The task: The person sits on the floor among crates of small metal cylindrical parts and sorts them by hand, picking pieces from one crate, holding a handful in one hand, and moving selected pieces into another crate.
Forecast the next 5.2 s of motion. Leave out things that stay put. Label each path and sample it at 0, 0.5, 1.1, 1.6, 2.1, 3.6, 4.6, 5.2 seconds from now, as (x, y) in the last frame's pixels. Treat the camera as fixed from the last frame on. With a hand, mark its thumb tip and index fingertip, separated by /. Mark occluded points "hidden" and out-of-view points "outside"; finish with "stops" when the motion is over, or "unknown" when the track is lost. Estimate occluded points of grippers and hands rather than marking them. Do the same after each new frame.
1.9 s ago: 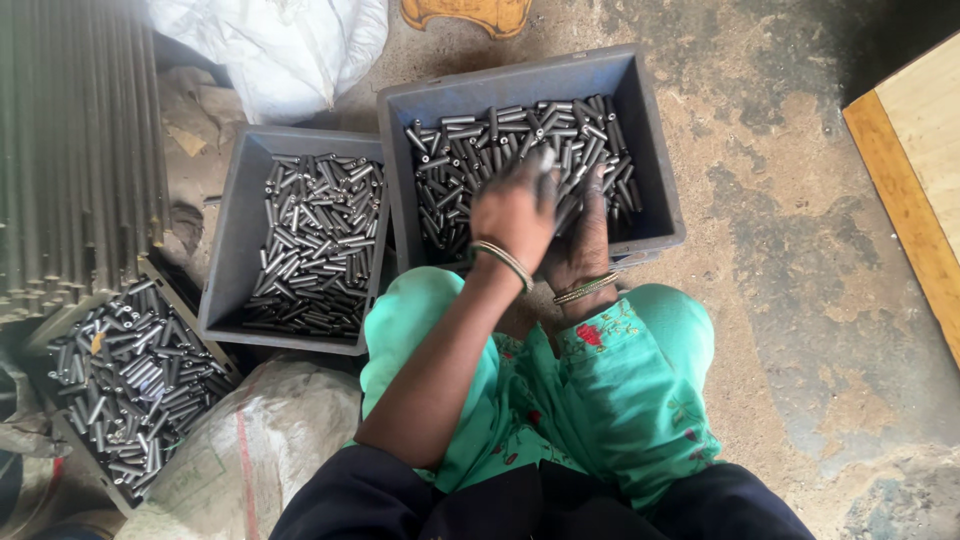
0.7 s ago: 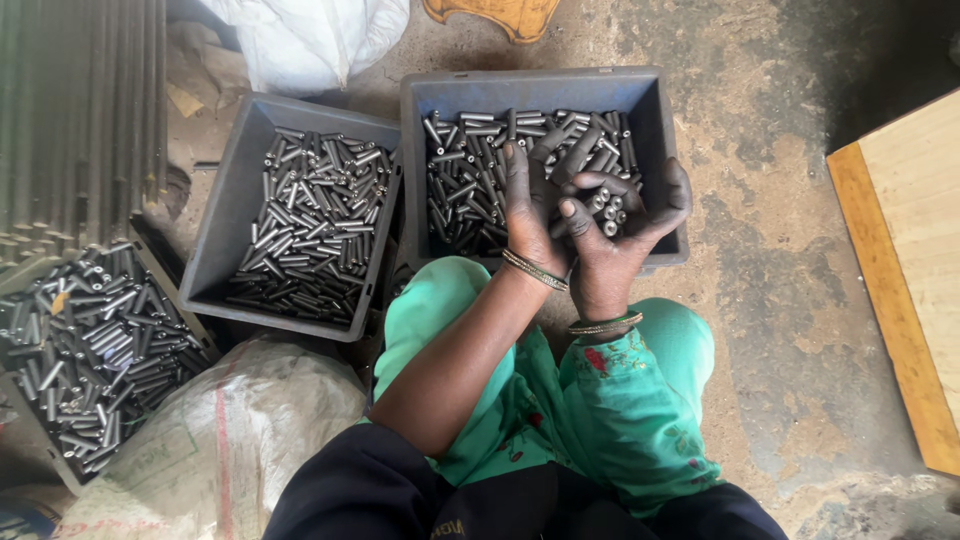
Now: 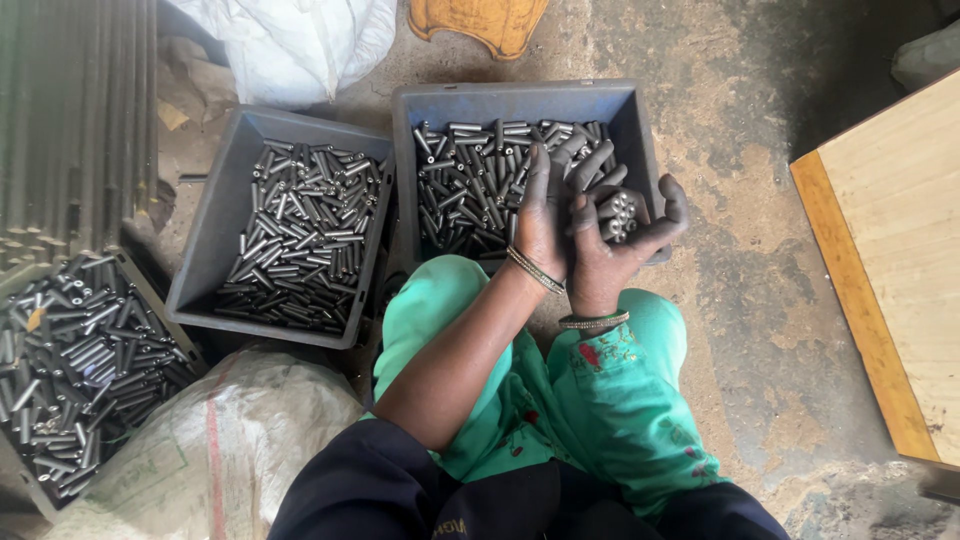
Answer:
bundle of hollow metal cylinders: (617, 214) (612, 212) (882, 376) outside outside outside outside (939, 451)
left hand: (530, 150)/(584, 134) (526, 144)/(585, 128) (451, 134)/(492, 132) (437, 150)/(462, 152) (429, 149)/(450, 159) (433, 151)/(452, 154) (426, 150)/(448, 153) (424, 150)/(447, 151)
right hand: (576, 199)/(665, 182) (570, 197)/(666, 174) (793, 313)/(905, 334) (934, 436)/outside outside outside outside outside

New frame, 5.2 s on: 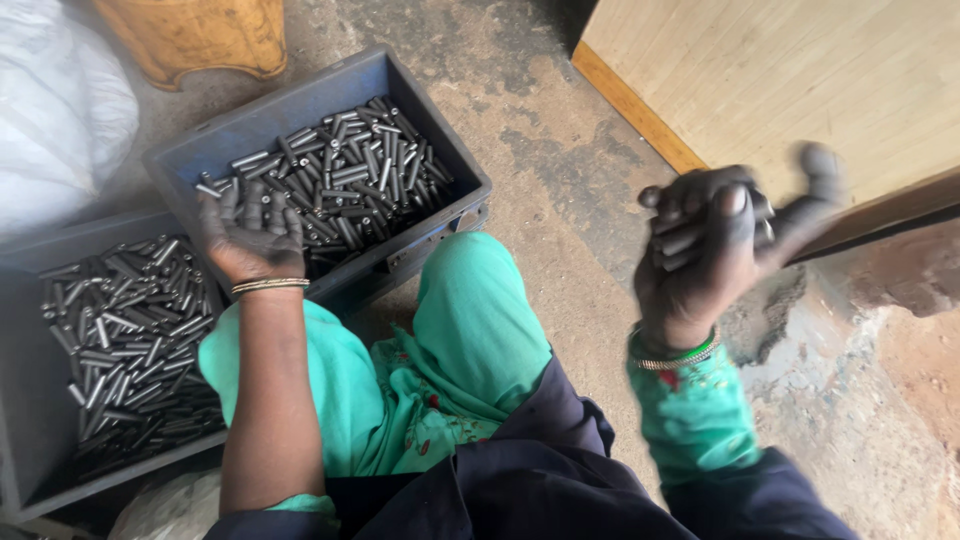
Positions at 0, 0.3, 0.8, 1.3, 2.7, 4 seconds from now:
bundle of hollow metal cylinders: (708, 228) (612, 241) (596, 239) (477, 135) hidden hidden
left hand: (200, 196)/(235, 185) (198, 196)/(231, 189) (205, 194)/(238, 182) (217, 178)/(236, 164) (258, 330)/(216, 358) (252, 310)/(248, 336)
right hand: (729, 188)/(798, 159) (633, 173)/(630, 190) (602, 172)/(602, 188) (475, 89)/(476, 112) (391, 222)/(396, 209) (399, 225)/(404, 222)

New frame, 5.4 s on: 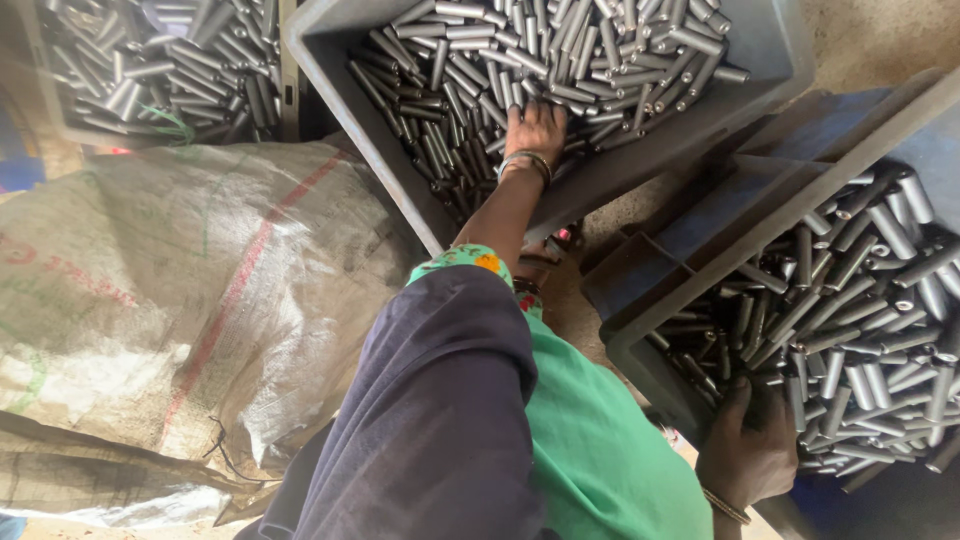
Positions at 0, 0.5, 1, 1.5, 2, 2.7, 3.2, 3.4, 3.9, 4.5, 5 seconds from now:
small handful of metal cylinders: hidden (542, 109) (491, 76) (517, 98) (552, 131) (550, 120) hidden hidden hidden hidden hidden
left hand: (555, 122)/(556, 106) (555, 145)/(560, 122) (524, 104)/(522, 90) (495, 138)/(526, 116) (515, 192)/(566, 164) (537, 167)/(553, 163) (542, 166)/(540, 160) (523, 169)/(536, 161) (520, 179)/(539, 170) (528, 184)/(548, 170) (524, 190)/(544, 172)
right hand: (743, 385)/(749, 388) (749, 377)/(754, 382) (749, 366)/(754, 373) (743, 367)/(746, 374) (744, 381)/(748, 387) (742, 378)/(751, 384) (738, 375)/(749, 379) stops

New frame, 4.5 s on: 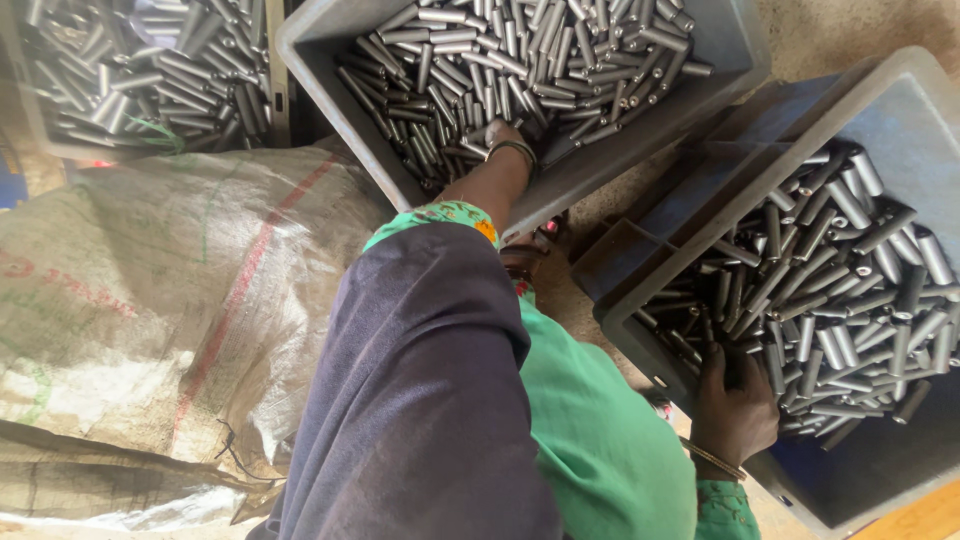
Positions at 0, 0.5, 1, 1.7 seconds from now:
left hand: (512, 181)/(529, 167) (508, 188)/(526, 169) (507, 184)/(520, 158) (531, 77)/(534, 67)
right hand: (716, 348)/(729, 348) (718, 346)/(728, 349) (719, 346)/(728, 349) (713, 309)/(729, 312)

